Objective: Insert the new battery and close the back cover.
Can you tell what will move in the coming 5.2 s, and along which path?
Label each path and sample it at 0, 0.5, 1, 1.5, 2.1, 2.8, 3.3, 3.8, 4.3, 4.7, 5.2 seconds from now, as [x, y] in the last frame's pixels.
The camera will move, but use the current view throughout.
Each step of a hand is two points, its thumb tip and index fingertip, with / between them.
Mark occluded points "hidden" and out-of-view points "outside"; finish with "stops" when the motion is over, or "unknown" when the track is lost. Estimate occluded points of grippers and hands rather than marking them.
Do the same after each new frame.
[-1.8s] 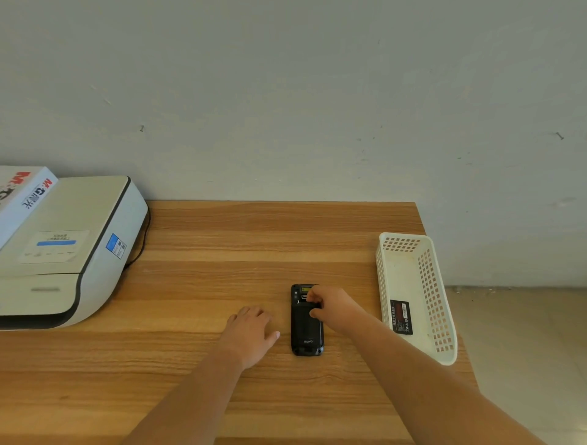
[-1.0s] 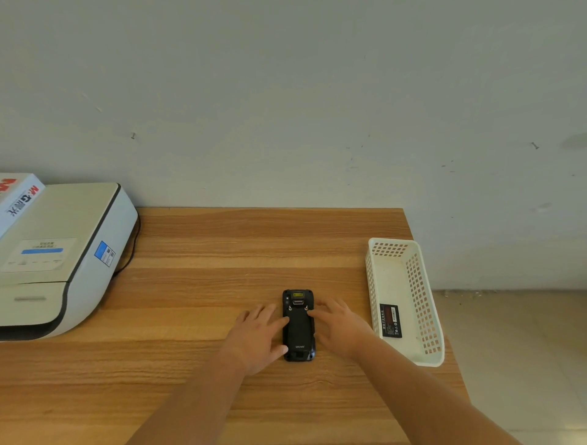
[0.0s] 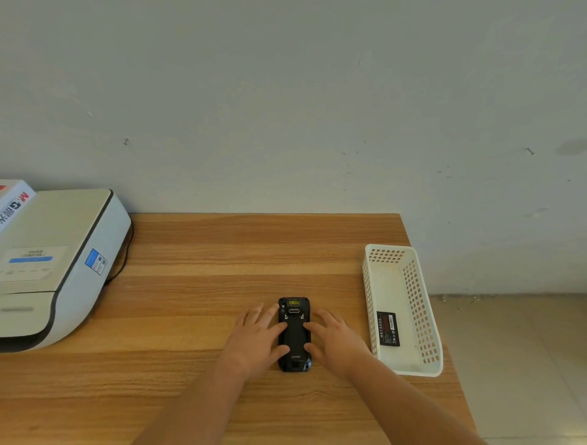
left hand: [289, 343]/[287, 317] [289, 328]/[295, 310] [289, 326]/[295, 304] [290, 327]/[294, 305] [288, 328]/[292, 300] [287, 327]/[289, 297] [287, 327]/[291, 298] [288, 327]/[293, 299] [286, 324]/[296, 299] [283, 326]/[290, 300] [284, 324]/[291, 300]
right hand: [305, 340]/[304, 317] [302, 320]/[296, 313] [301, 330]/[298, 313] [303, 329]/[304, 312] [302, 328]/[300, 308] [302, 328]/[299, 305] [303, 328]/[301, 306] [304, 328]/[303, 307] [303, 326]/[305, 306] [304, 326]/[307, 306] [304, 327]/[305, 310]

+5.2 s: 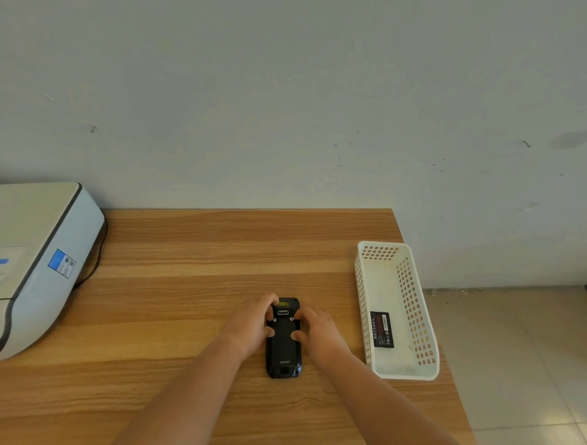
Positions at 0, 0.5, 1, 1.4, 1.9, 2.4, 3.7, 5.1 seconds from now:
left hand: [273, 328]/[280, 301] [272, 327]/[279, 305] [273, 327]/[271, 308] [275, 320]/[264, 327] [276, 326]/[266, 327] [277, 349]/[261, 347] [272, 320]/[264, 322] [271, 301]/[257, 310]
right hand: [294, 330]/[294, 312] [295, 329]/[295, 313] [294, 327]/[296, 312] [289, 323]/[302, 322] [290, 327]/[304, 324] [290, 341]/[304, 340] [293, 322]/[302, 318] [312, 305]/[319, 308]

